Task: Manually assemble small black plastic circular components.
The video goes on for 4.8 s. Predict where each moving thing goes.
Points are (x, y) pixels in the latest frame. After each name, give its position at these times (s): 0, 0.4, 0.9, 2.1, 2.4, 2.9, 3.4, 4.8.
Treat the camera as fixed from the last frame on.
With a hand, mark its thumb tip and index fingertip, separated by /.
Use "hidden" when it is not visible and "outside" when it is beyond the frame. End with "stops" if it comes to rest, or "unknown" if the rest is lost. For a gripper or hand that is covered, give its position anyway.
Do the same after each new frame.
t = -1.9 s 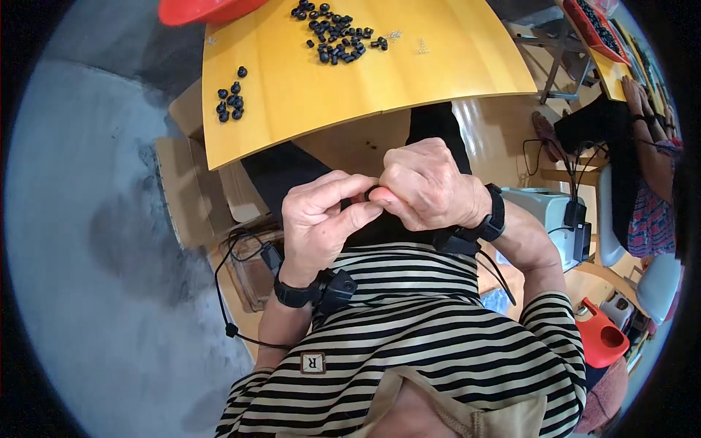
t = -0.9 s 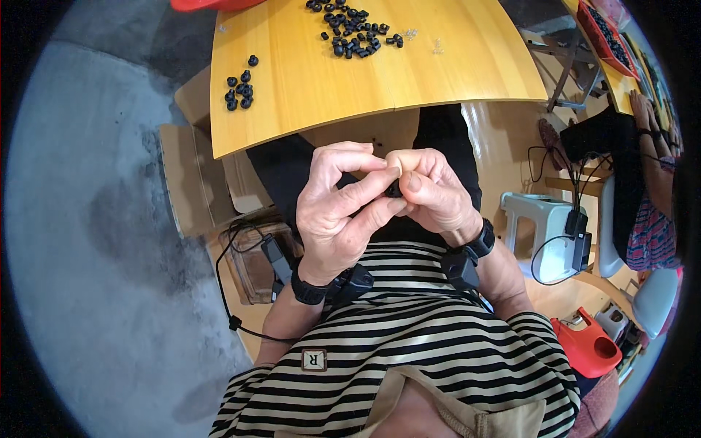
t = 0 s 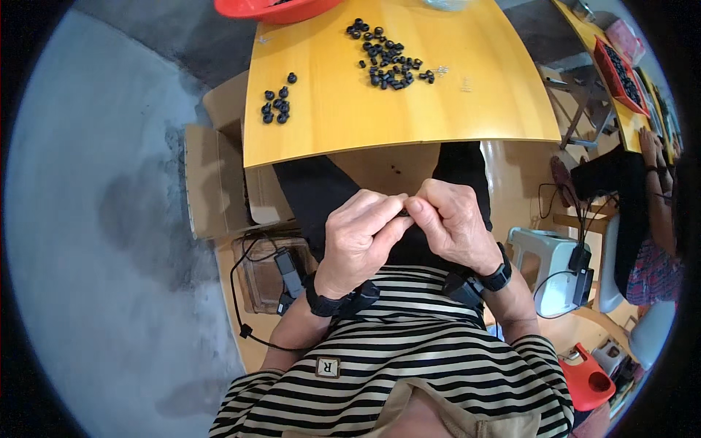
left hand: (406, 217)/(407, 196) (407, 236)/(407, 217) (402, 237)/(407, 223) (407, 227)/(407, 201) (410, 228)/(409, 201) (417, 236)/(411, 204) (406, 225)/(401, 199) (402, 200)/(396, 195)
right hand: (407, 204)/(419, 209) (407, 224)/(428, 223) (403, 233)/(437, 229) (409, 216)/(422, 223) (426, 191)/(412, 224) (429, 199)/(409, 229) (422, 181)/(403, 219) (401, 187)/(408, 208)

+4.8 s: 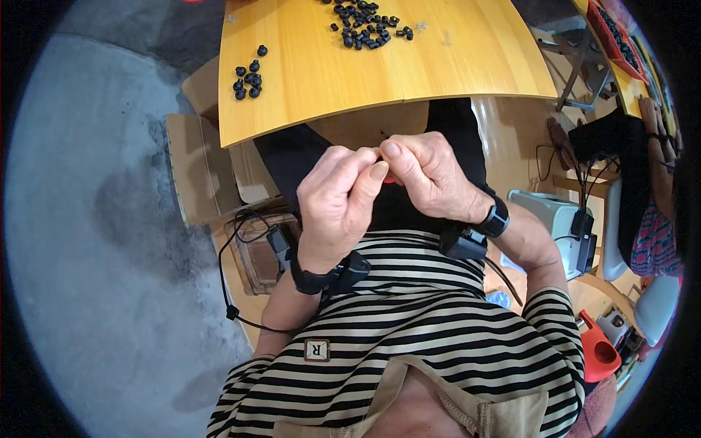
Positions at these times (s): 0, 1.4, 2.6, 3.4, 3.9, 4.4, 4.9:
black plastic slotted plunger: hidden (388, 162) (393, 159) (405, 160) stops
left hand: (383, 162)/(376, 158) (365, 154)/(371, 142) (367, 179)/(370, 151) (377, 185)/(373, 153) (385, 186)/(380, 155) (390, 190)/(384, 155) (390, 187)/(386, 153)
right hand: (380, 149)/(392, 172) (381, 170)/(385, 155) (394, 172)/(390, 151) (412, 166)/(406, 145) (406, 172)/(404, 156) stops

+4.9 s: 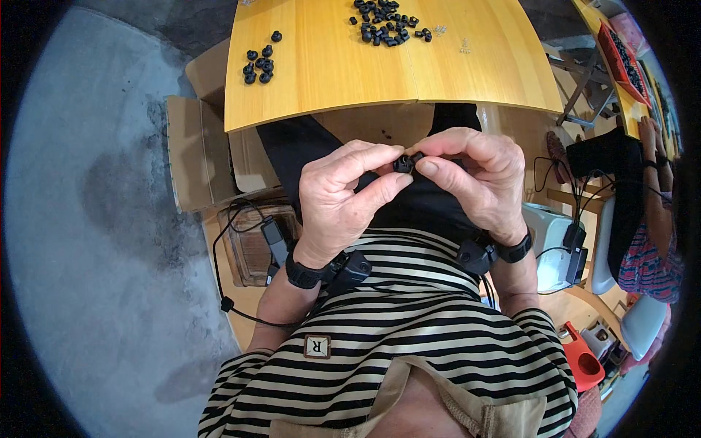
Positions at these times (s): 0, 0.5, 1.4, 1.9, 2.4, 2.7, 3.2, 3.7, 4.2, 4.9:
black plastic slotted plunger: (417, 158) (415, 159) (418, 166) (418, 167) (417, 168) (414, 169) (411, 167) (416, 168) (422, 172) (422, 170)
right hand: (421, 166)/(420, 150) (419, 166)/(420, 152) (424, 177)/(422, 159) (423, 173)/(424, 160) (420, 174)/(426, 163) (421, 178)/(423, 165) (414, 175)/(414, 163) (421, 170)/(421, 158) (426, 183)/(424, 165) (429, 180)/(425, 161)

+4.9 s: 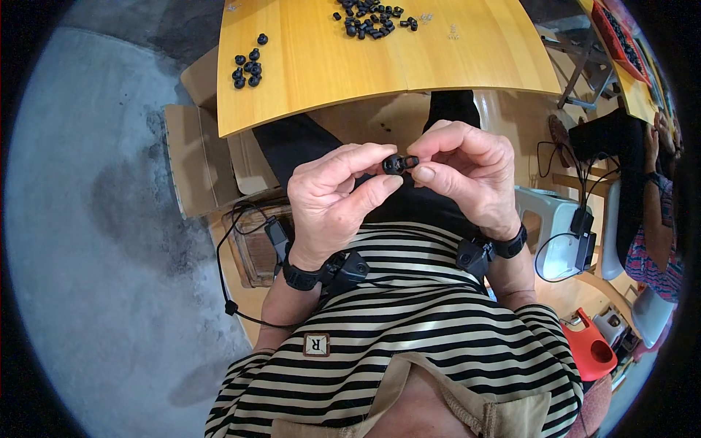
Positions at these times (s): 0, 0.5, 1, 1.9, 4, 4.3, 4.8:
right hand: (419, 172)/(413, 152) (416, 175)/(416, 155) (412, 173)/(414, 155) (414, 175)/(418, 162) (397, 170)/(395, 172) (403, 172)/(402, 165) (403, 175)/(403, 155)

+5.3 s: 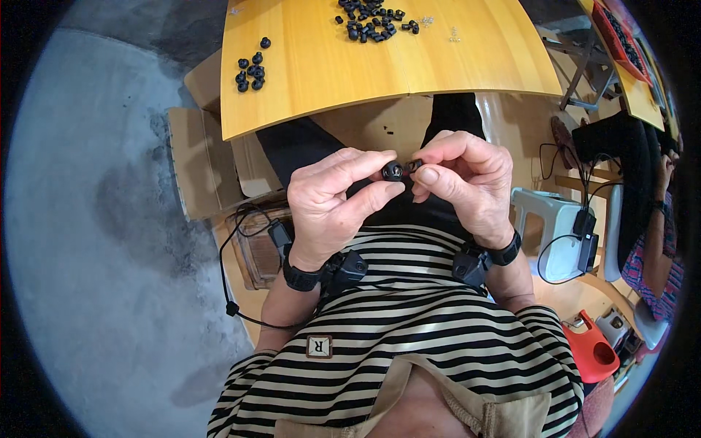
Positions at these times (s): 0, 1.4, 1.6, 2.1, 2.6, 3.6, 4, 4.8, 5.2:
left hand: (395, 189)/(391, 154) (392, 183)/(395, 154) (391, 182)/(395, 153) (395, 186)/(398, 157) (404, 192)/(404, 160) (403, 192)/(404, 173) (399, 192)/(402, 167) (403, 195)/(402, 170) (399, 197)/(399, 173)
right hand: (423, 172)/(419, 160) (410, 183)/(420, 171) (410, 182)/(420, 171) (409, 185)/(414, 175) (416, 178)/(398, 174) (398, 184)/(398, 186) (389, 183)/(400, 182) (388, 186)/(395, 187) (391, 181)/(384, 186)

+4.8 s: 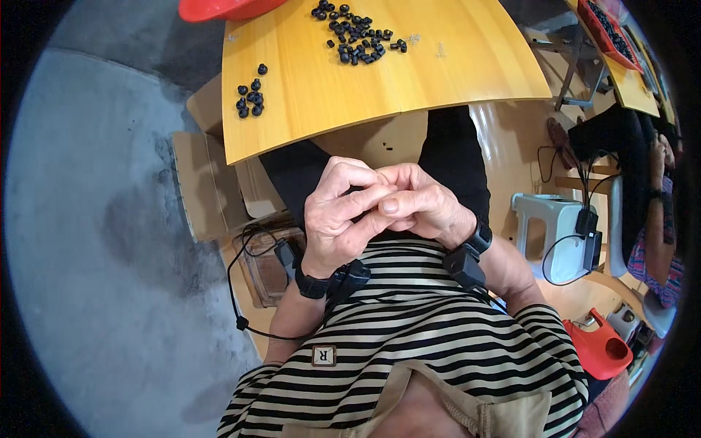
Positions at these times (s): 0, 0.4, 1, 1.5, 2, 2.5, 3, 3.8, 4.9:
black plastic round housing: hidden hidden hidden (367, 183) (251, 127) stops
black plastic round housing: (344, 58) (344, 58) (344, 58) (344, 58) (344, 58) (344, 58) (346, 74) (349, 107) (341, 100)
left hand: (396, 210)/(394, 187) (393, 212)/(391, 190) (393, 206)/(387, 180) (371, 190)/(368, 168) (256, 133)/(245, 125) (295, 114)/(284, 101) (347, 68)/(347, 55) (336, 111)/(342, 94) (339, 111)/(336, 97)
right hand: (381, 202)/(388, 203) (384, 197)/(378, 203) (383, 193)/(388, 197) (380, 169)/(378, 190) (391, 126)/(389, 144) (392, 65)/(395, 71) (396, 59)/(397, 67) (364, 123)/(366, 103) (459, 60)/(460, 56)

